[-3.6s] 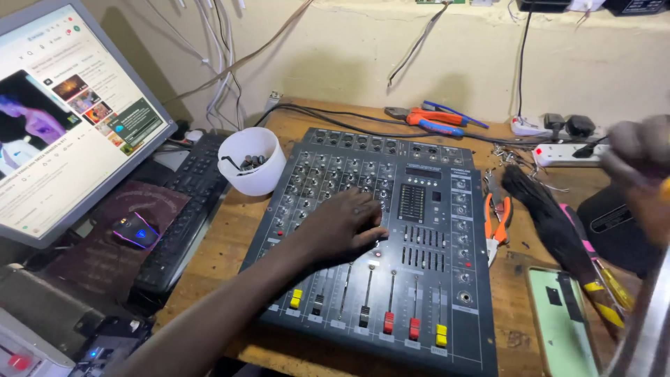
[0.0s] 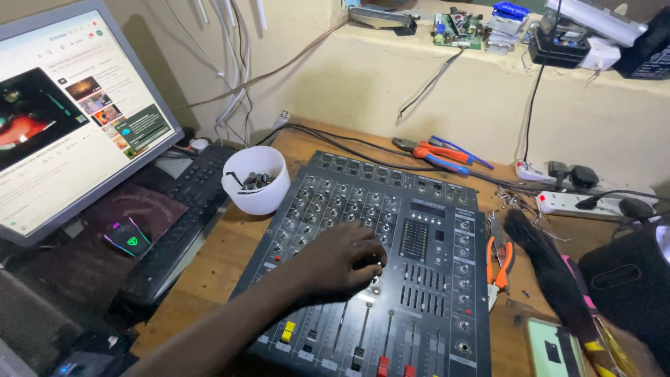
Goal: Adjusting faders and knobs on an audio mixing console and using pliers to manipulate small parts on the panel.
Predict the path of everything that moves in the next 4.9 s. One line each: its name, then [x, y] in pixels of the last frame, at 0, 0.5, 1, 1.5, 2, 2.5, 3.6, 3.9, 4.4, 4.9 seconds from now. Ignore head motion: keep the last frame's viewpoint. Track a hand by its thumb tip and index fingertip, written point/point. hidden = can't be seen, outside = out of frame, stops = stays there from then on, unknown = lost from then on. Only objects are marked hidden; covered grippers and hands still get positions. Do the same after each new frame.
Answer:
flat screwdriver with black and yellow handle: hidden hidden hidden [500, 290] [503, 234] [494, 227] hidden hidden hidden hidden
left hand: [382, 274]/[379, 261] [386, 275]/[374, 265] [393, 273]/[368, 268] [381, 273]/[377, 270] [378, 273]/[382, 268] [379, 273]/[383, 270] [376, 274]/[376, 265] [382, 273]/[372, 255] [406, 237]/[399, 230] [384, 250]/[376, 244]

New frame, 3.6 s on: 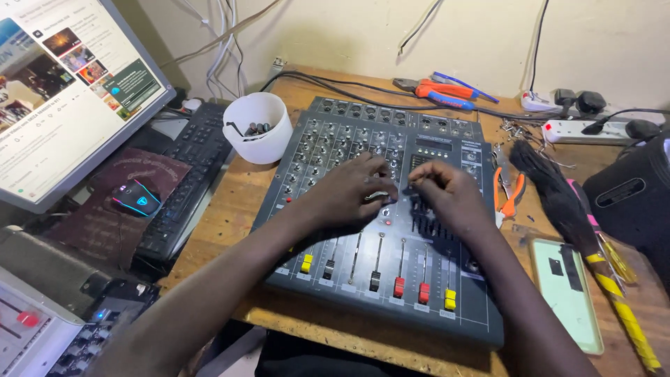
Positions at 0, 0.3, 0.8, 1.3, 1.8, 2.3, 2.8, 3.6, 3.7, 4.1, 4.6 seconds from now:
left hand: [388, 202]/[388, 195] [394, 201]/[382, 187] [417, 161]/[409, 158] [394, 180]/[386, 176] [401, 186]/[387, 182] [396, 189]/[385, 183] [397, 187]/[383, 183] [399, 188]/[388, 182] [402, 184]/[384, 180] [397, 188]/[387, 183] [397, 190]/[384, 182]
right hand: [420, 185]/[410, 181] [416, 181]/[408, 181] [430, 152]/[414, 175] [443, 139]/[435, 167] [447, 138]/[437, 165] [446, 137]/[433, 167] [447, 137]/[431, 168] [434, 150]/[422, 172] [432, 149]/[421, 174] [431, 154]/[421, 177] [430, 155]/[420, 179]

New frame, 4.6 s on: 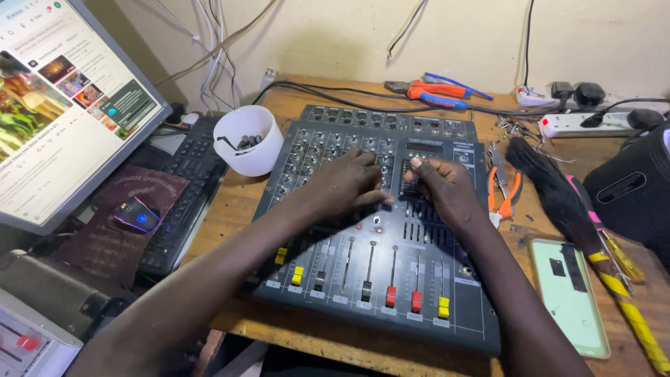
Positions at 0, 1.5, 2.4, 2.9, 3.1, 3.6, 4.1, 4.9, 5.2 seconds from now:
left hand: [384, 199]/[372, 190] [367, 197]/[369, 185] [365, 199]/[381, 186] [368, 192]/[383, 183] [373, 193]/[376, 184] [371, 196]/[374, 185] [386, 205]/[382, 187] [368, 190]/[372, 185] [359, 200]/[389, 186]

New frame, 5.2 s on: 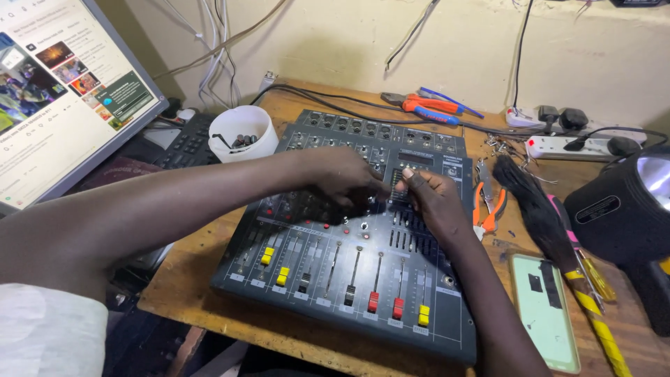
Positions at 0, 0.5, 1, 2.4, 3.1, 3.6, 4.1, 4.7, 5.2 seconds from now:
left hand: [349, 204]/[379, 192] [362, 209]/[361, 194] [368, 204]/[358, 191] [378, 186]/[368, 182] [381, 187]/[374, 176] [384, 156]/[370, 173] [358, 190]/[362, 187] stops
right hand: [408, 170]/[395, 192] [405, 172]/[395, 193] [407, 173]/[395, 193] [421, 157]/[408, 177] [425, 159]/[411, 178] [417, 163]/[402, 181] [389, 184]/[376, 183] [404, 180]/[384, 179] [421, 183]/[397, 176]

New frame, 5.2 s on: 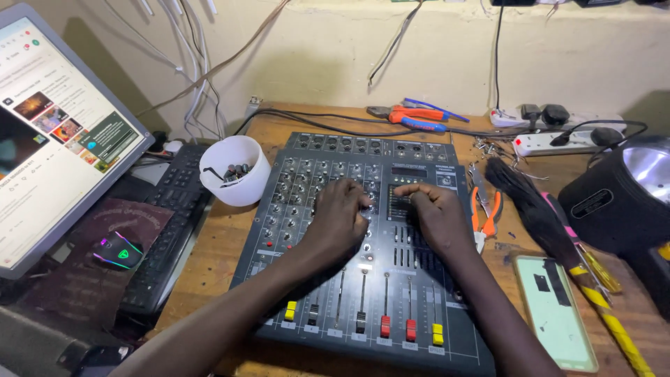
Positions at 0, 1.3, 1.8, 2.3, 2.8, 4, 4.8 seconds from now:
left hand: [357, 219]/[366, 212] [357, 219]/[368, 209] [363, 213]/[365, 201] [366, 207]/[363, 200] [372, 202]/[372, 203] [373, 214]/[367, 202] [364, 209]/[376, 204]
right hand: [419, 204]/[394, 198] [415, 197]/[390, 195] [418, 201]/[393, 198] [419, 201]/[394, 200] [420, 201]/[396, 203] [417, 203]/[396, 202] [465, 178]/[435, 165]

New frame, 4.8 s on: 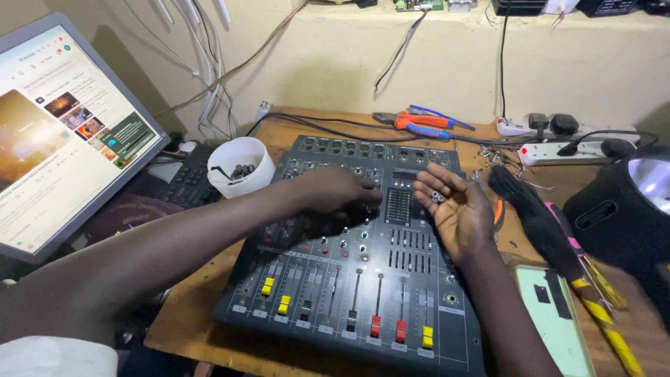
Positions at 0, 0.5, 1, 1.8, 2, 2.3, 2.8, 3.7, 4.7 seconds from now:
bunch of small metal nuts: [438, 197] [437, 198] [437, 199] hidden hidden hidden [424, 209] hidden hidden
left hand: [359, 207]/[372, 203] [360, 210]/[377, 206] [358, 214]/[367, 204] [361, 209]/[366, 204] [369, 212]/[365, 202] [376, 218]/[366, 204] [419, 197]/[429, 192] [355, 233]/[353, 213] [363, 249]/[358, 239]
right hand: [459, 179]/[431, 166] [457, 177]/[431, 168] [454, 177]/[429, 170] [433, 175]/[409, 183] [430, 178]/[406, 185] [430, 179]/[407, 186] [444, 169]/[416, 187] [445, 169]/[429, 182] [442, 173]/[426, 185]

